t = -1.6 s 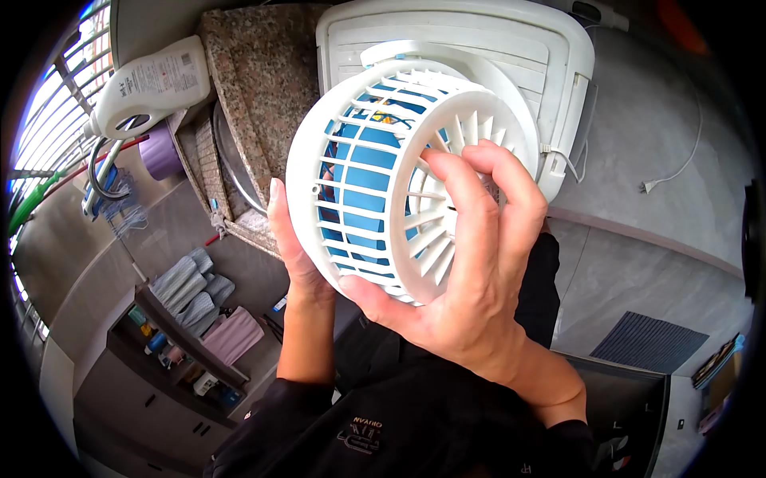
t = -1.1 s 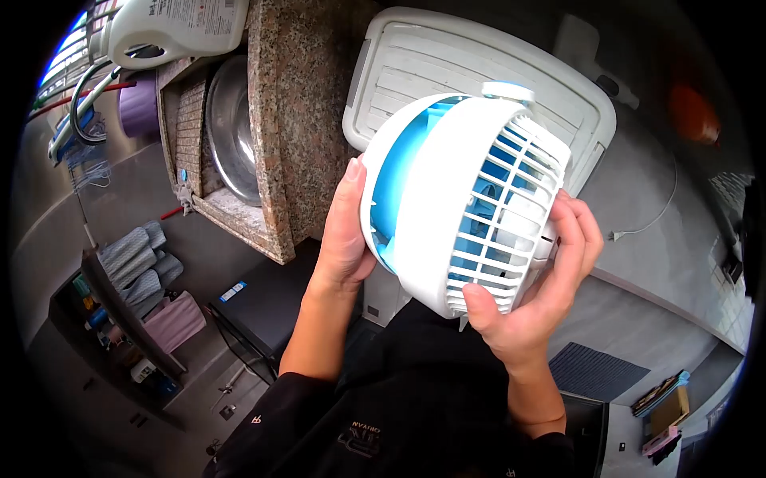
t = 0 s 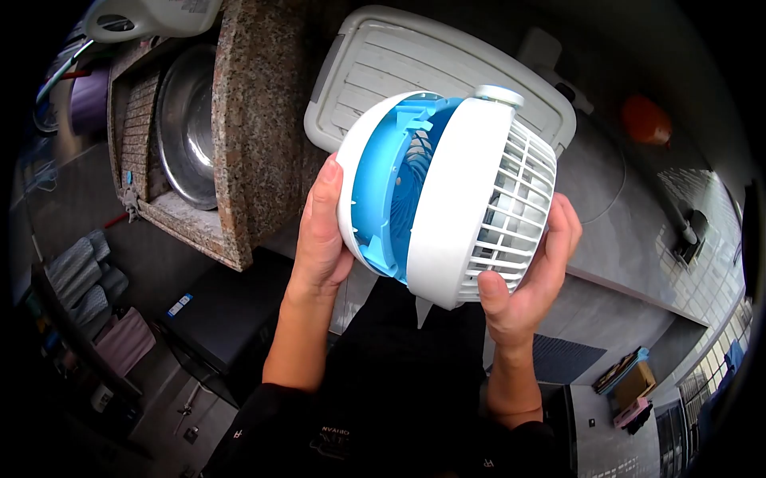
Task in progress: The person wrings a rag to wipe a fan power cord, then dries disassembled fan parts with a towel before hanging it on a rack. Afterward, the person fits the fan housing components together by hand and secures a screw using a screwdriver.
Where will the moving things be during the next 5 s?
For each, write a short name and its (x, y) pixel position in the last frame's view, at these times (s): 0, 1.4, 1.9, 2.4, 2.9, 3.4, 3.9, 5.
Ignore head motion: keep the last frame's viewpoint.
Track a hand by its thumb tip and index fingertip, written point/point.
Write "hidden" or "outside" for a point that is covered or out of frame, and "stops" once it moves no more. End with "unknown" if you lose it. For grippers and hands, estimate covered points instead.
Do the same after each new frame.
white and blue desk fan: (443, 197) (462, 201) (473, 194) (466, 192) (491, 198) (482, 196) (491, 203) (463, 202)
left hand: (320, 158)/(373, 150) (409, 176)/(393, 138) (464, 204)/(422, 121) (420, 180)/(410, 136) (444, 231)/(390, 130) (480, 252)/(407, 130) (497, 288)/(420, 153) (481, 323)/(437, 236)
right hand: (470, 278)/(543, 194) (475, 282)/(543, 192) (490, 277)/(542, 182) (466, 267)/(547, 180) (480, 292)/(565, 187) (506, 275)/(554, 179) (534, 272)/(557, 181) (515, 283)/(573, 188)

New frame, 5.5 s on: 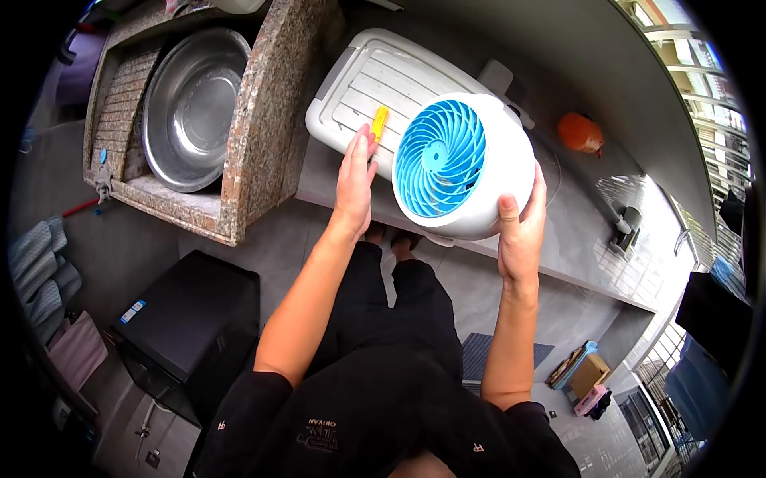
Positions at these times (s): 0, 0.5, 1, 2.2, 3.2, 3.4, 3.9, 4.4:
white and blue desk fan: (463, 165) (464, 166) (465, 166) (466, 166) (466, 166) (466, 166) (463, 165) (439, 162)
small metal screw: hidden hidden hidden hidden (525, 272) (545, 261) (567, 201) (536, 167)
left hand: (370, 142)/(379, 130) (399, 140)/(428, 145) (401, 135)/(434, 144) (358, 114)/(352, 111) (518, 275)/(506, 270) (525, 266)/(530, 250) (514, 210)/(482, 142) (484, 194)/(430, 129)
right hand: (508, 194)/(526, 158) (502, 191)/(526, 158) (496, 190)/(530, 159) (511, 203)/(542, 174) (528, 278)/(532, 268) (550, 263)/(554, 255) (567, 210)/(573, 201) (537, 177)/(545, 169)

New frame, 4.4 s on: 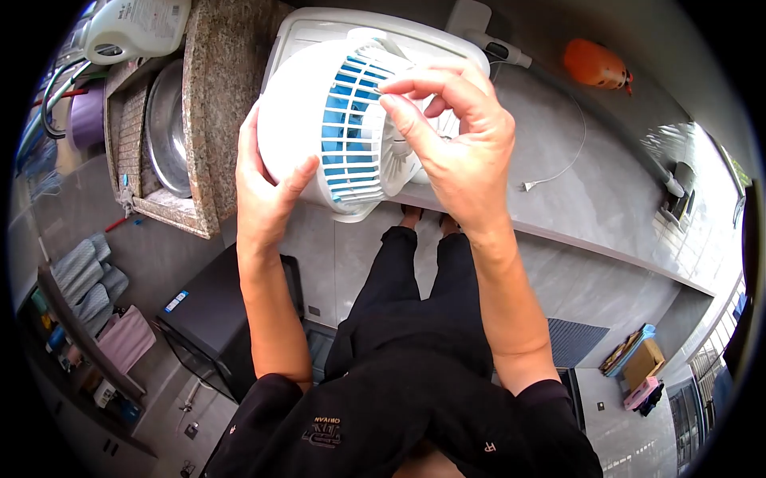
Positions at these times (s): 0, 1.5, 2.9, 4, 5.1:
small metal screw: (378, 91) (323, 82) (347, 86) (352, 85) (361, 85)
left hand: (319, 154)/(269, 101) (310, 157)/(276, 106) (342, 164)/(268, 101) (345, 165)/(270, 102) (241, 139)/(240, 119)
right hand: (394, 104)/(395, 88) (337, 93)/(342, 80) (365, 90)/(364, 77) (361, 93)/(367, 78) (371, 95)/(375, 79)

